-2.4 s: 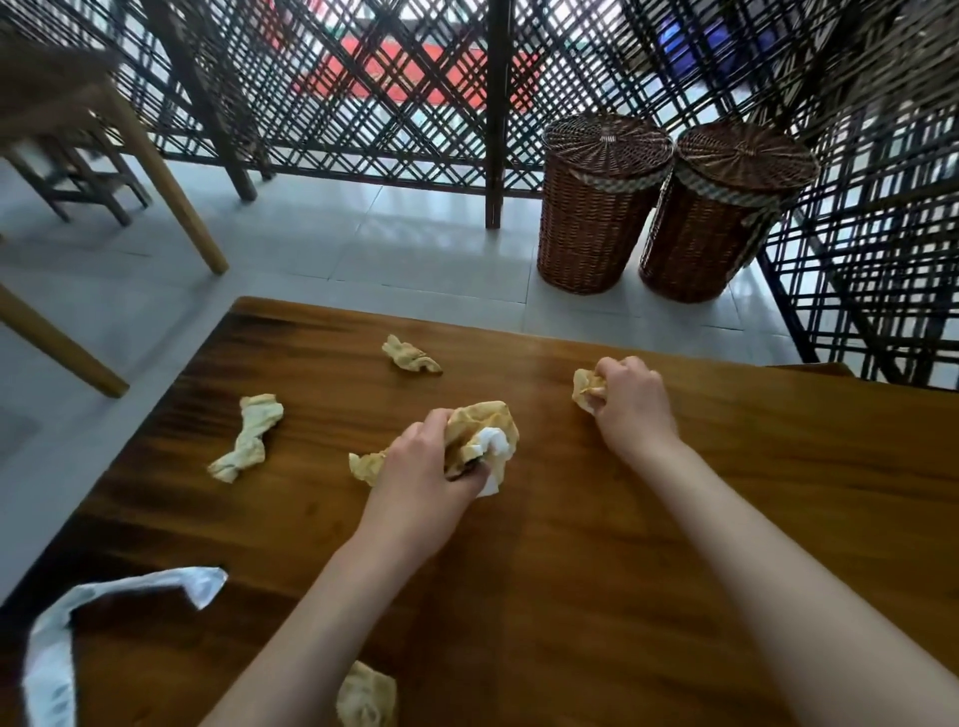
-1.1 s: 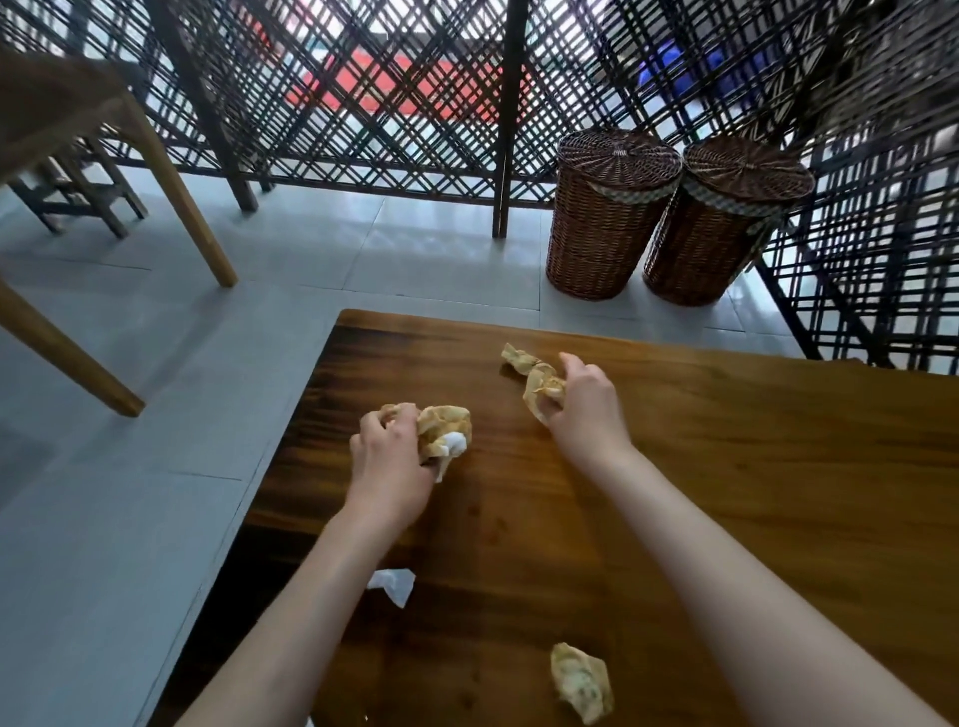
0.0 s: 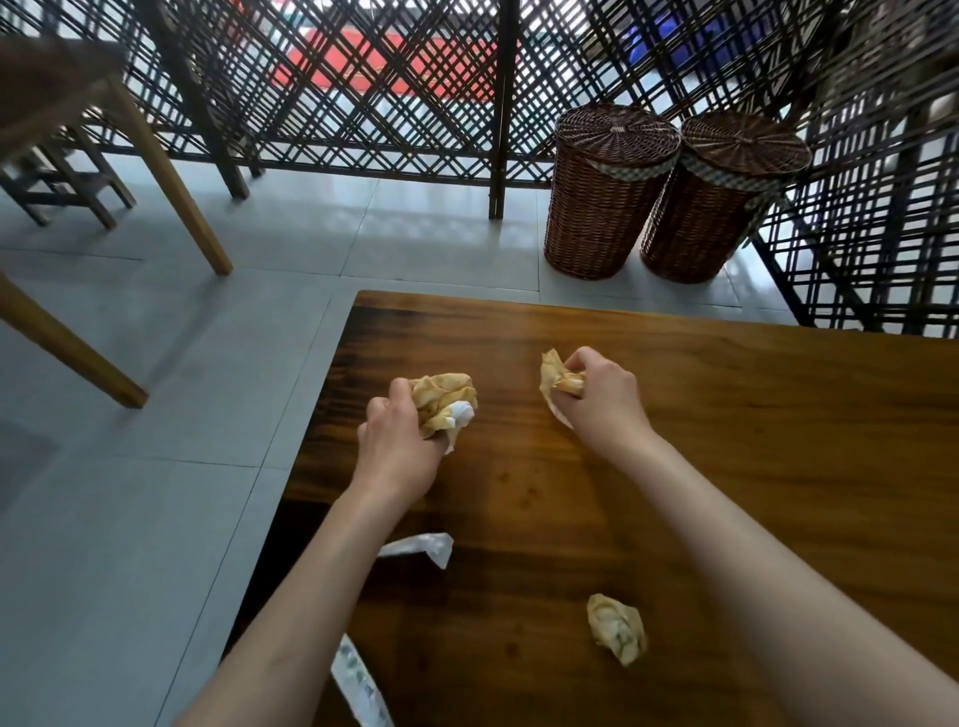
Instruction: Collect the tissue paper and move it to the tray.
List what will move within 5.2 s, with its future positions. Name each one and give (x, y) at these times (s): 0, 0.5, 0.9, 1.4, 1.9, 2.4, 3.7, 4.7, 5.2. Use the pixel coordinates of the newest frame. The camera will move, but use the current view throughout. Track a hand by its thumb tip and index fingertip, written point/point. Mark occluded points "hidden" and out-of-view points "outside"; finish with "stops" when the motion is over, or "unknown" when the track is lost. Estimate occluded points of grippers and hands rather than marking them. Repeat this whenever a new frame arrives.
large wad of stained tissues: (444, 405) (432, 528) (438, 554) (432, 600) (444, 691) outside outside outside outside
small wad of stained tissues: (560, 382) (583, 567) (588, 625) (614, 646) outside outside outside outside outside
long white paper wrapper: (354, 672) (354, 672) (390, 719) outside outside outside outside outside outside
left hand: (450, 423)/(416, 381) (444, 558)/(403, 498) (437, 579)/(395, 513) (457, 635)/(380, 566) outside/(388, 659) outside outside outside outside
right hand: (551, 387)/(559, 368) (561, 573)/(570, 532) (578, 640)/(587, 569) (597, 671)/(603, 613) outside outside outside outside outside

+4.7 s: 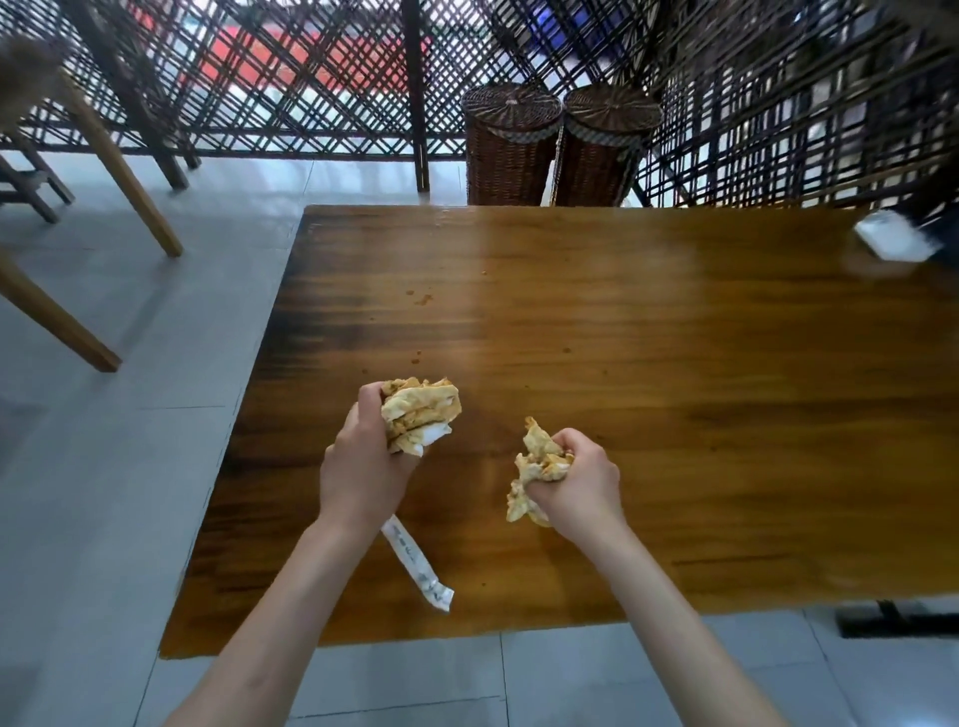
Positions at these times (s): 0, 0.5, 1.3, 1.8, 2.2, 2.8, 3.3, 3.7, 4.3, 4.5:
large wad of stained tissues: (420, 412) (682, 398) outside outside outside outside outside stops
small wad of stained tissues: (536, 469) (759, 449) outside outside outside outside outside outside outside outside
long white paper wrapper: (415, 562) (716, 559) outside outside outside outside outside outside stops
left hand: (424, 439)/(394, 392) (677, 421)/(652, 380) outside outside outside outside outside outside outside outside
right hand: (525, 479)/(536, 461) (773, 455)/(803, 442) outside outside outside outside outside outside outside outside

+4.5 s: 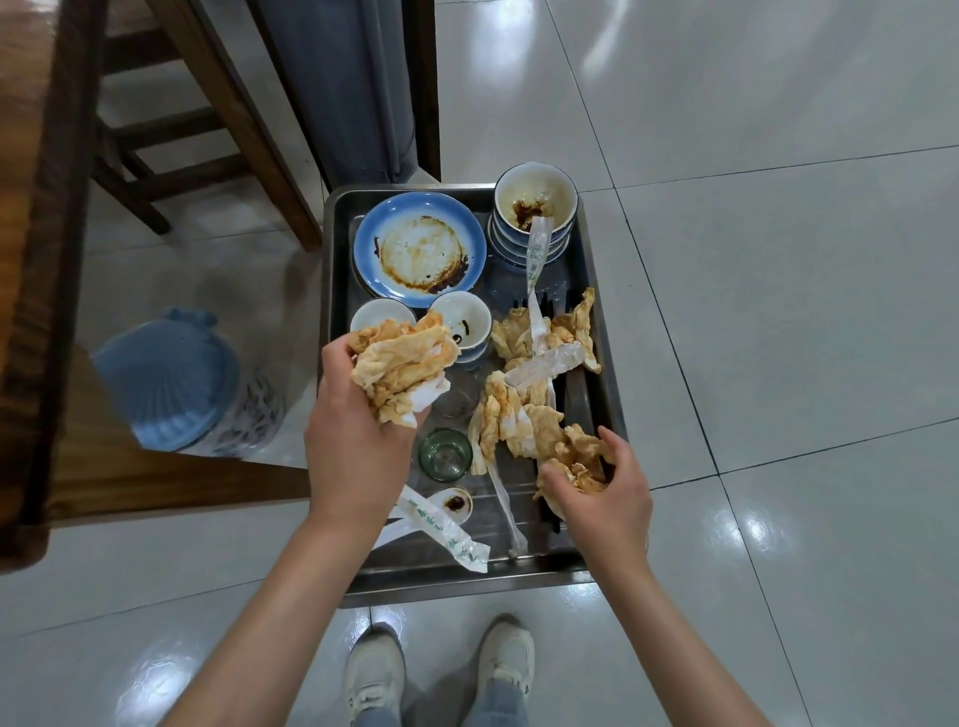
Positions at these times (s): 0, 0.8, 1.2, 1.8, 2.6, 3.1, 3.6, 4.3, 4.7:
large wad of stained tissues: (403, 366) (405, 375) (407, 378) (470, 397) (554, 405) (558, 418) (566, 431) stops
small wad of stained tissues: (572, 460) (562, 499) (579, 509) stops
long white paper wrapper: (442, 529) (444, 533) (449, 531) (497, 545) (539, 537) (532, 520) stops
left hand: (438, 380)/(381, 340) (440, 386)/(384, 347) (442, 389)/(387, 352) (493, 401)/(455, 368) (530, 430)/(530, 375) (508, 431)/(547, 366) (508, 442)/(563, 350) (553, 442)/(577, 364) (551, 440)/(569, 360)
right hand: (541, 463)/(592, 426) (601, 466)/(599, 432) (609, 461)/(606, 429) (635, 421)/(626, 391) (682, 353)/(664, 334) (674, 363)/(654, 344) (667, 363)/(650, 344) (666, 370)/(647, 350) (662, 361)/(644, 340)

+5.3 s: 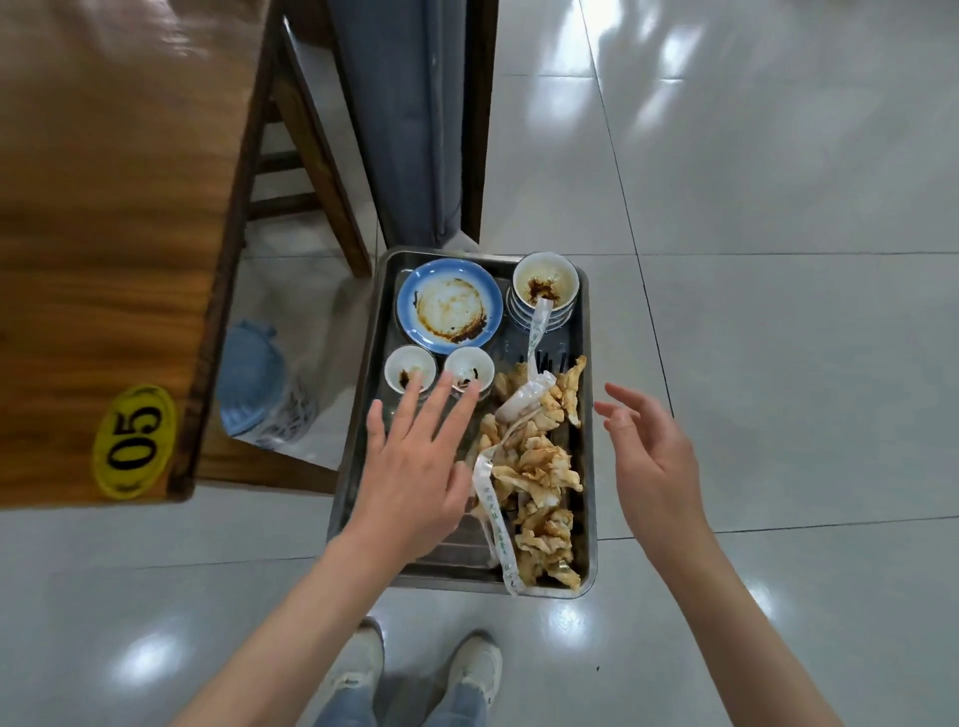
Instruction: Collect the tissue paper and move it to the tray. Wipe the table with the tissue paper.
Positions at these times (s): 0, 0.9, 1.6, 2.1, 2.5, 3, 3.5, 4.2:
right hand: (611, 407)/(599, 380) outside outside outside outside outside outside outside

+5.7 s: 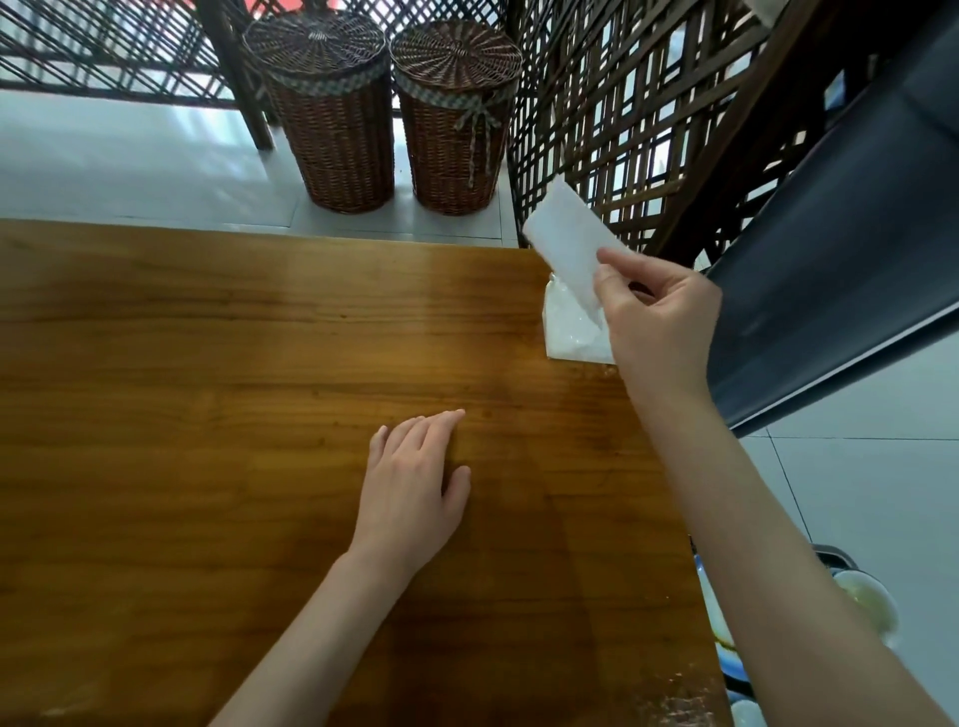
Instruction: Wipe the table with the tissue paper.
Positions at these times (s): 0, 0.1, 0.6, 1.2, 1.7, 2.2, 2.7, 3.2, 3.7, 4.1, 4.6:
clean white tissue: (571, 243) (550, 267) (521, 439) (487, 454) (485, 397) (479, 422) (500, 380) (403, 433) (451, 383) (306, 425) (333, 396)
left hand: (468, 460)/(461, 406) (456, 457)/(450, 405) (379, 503)/(377, 452) (386, 527)/(377, 476) (384, 535)/(371, 483) (388, 537)/(373, 482) (390, 537)/(375, 481) (389, 538)/(367, 474) (310, 549)/(288, 488) (269, 542)/(246, 477) (274, 537)/(247, 469)
right hand: (602, 262)/(599, 243) (584, 275)/(579, 258) (579, 381)/(617, 328) (485, 469)/(491, 451) (495, 385)/(499, 379) (483, 410)/(485, 414) (505, 371)/(507, 364) (413, 422)/(407, 422) (455, 382)/(459, 376) (304, 434)/(306, 426) (349, 399)/(348, 398)

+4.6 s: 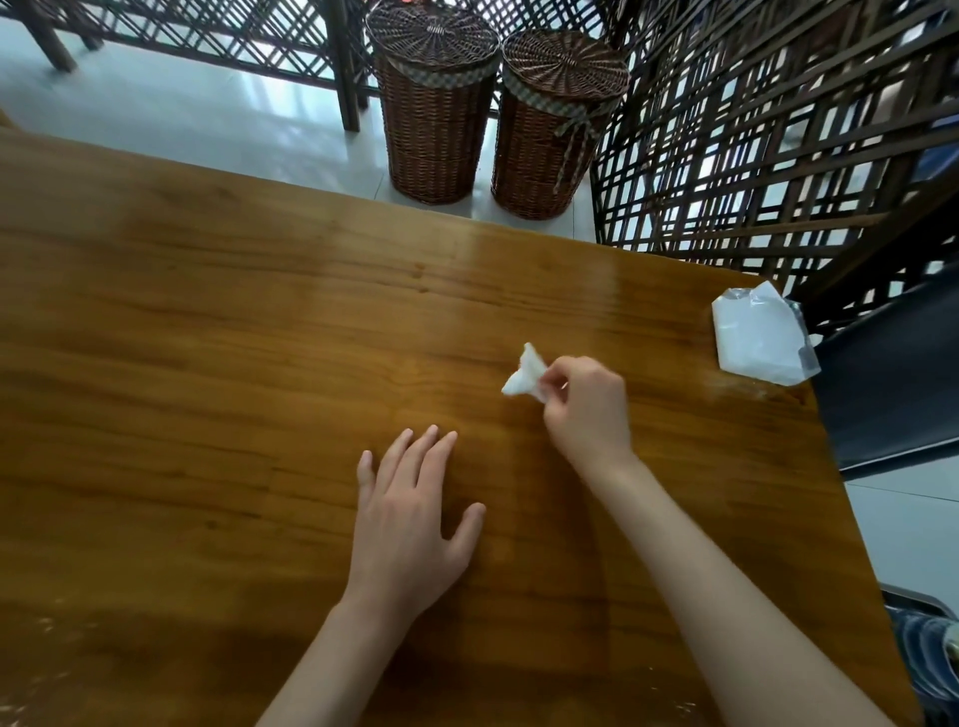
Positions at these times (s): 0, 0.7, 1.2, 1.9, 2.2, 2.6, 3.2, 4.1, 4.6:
clean white tissue: (526, 376) (492, 362) (541, 330) (493, 259) (427, 249) (382, 285) (478, 266) (550, 374) (410, 373)
left hand: (485, 501)/(455, 433) (441, 444)/(414, 385) (393, 392)/(370, 336) (382, 364)/(359, 308) (384, 364)/(359, 310) (382, 368)/(354, 309) (386, 388)/(356, 325) (396, 480)/(370, 404) (365, 539)/(338, 455)
right hand: (544, 381)/(540, 380) (511, 362)/(507, 350) (551, 331)/(558, 321) (499, 263)/(504, 260) (440, 249)/(439, 249) (401, 278)/(394, 276) (492, 267)/(494, 261) (565, 377)/(567, 368) (429, 375)/(426, 374)

